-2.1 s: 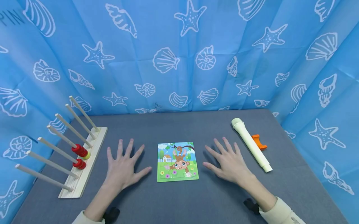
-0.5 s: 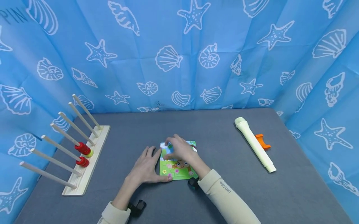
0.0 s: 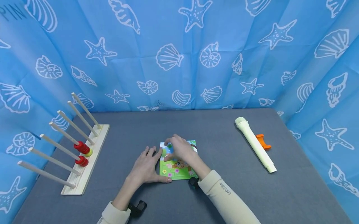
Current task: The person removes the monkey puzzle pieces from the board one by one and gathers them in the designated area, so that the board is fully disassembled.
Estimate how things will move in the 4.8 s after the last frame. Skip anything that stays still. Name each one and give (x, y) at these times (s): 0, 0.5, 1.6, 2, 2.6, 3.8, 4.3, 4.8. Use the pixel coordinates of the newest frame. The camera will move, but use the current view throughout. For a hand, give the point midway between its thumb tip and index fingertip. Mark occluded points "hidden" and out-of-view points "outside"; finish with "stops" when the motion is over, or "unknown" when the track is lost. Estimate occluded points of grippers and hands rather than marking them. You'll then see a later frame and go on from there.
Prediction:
corner puzzle piece with leaves: (167, 146) (167, 147) (167, 146) (167, 146) (170, 148) (196, 136) (202, 138) (199, 140)
right hand: (167, 153) (167, 152) (167, 151) (166, 152) (170, 150) (199, 138) (206, 139) (203, 141)

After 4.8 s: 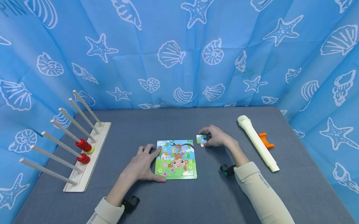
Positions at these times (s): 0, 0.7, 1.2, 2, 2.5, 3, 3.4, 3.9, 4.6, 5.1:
right hand: (205, 140) (205, 140) (200, 137) (186, 143) (173, 149) (172, 152) (172, 152) (172, 152) (172, 150) (174, 149)

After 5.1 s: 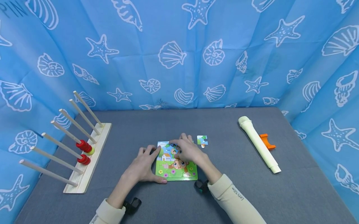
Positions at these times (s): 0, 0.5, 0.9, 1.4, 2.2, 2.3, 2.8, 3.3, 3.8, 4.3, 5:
puzzle piece with monkey tail: (174, 147) (175, 147) (182, 143) (201, 138) (214, 139) (216, 140) stops
right hand: (174, 150) (175, 147) (182, 144) (202, 139) (216, 140) (217, 140) (216, 141) (216, 140) (216, 140) (212, 138) (197, 146)

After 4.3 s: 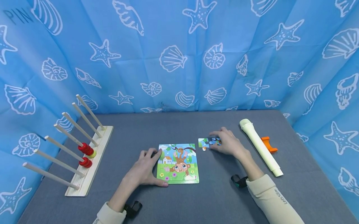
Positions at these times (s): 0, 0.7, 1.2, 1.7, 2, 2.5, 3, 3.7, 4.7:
right hand: (213, 141) (198, 148) (192, 155) (189, 158) stops

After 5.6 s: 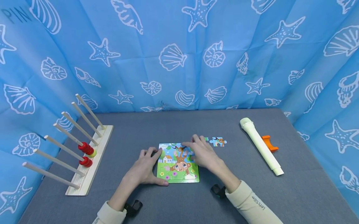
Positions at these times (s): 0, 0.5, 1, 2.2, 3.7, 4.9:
corner puzzle piece with branch: (188, 151) (188, 151) (188, 150) (208, 145) (233, 142) hidden
right hand: (190, 151) (190, 151) (190, 150) (210, 144) (233, 142) (216, 140)

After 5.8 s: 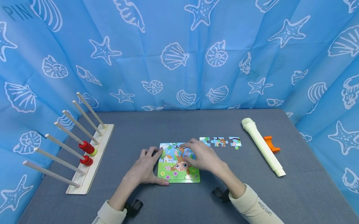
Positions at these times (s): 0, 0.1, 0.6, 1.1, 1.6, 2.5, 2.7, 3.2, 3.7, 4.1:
puzzle piece with house: (167, 161) (167, 161) (167, 161) (167, 160) (167, 160) (168, 160) (168, 160) (175, 158) (187, 156) (203, 156)
right hand: (185, 154) (181, 156) (169, 162) (168, 164) (168, 164) (168, 163) (169, 162) (175, 159) (190, 158) (205, 159)

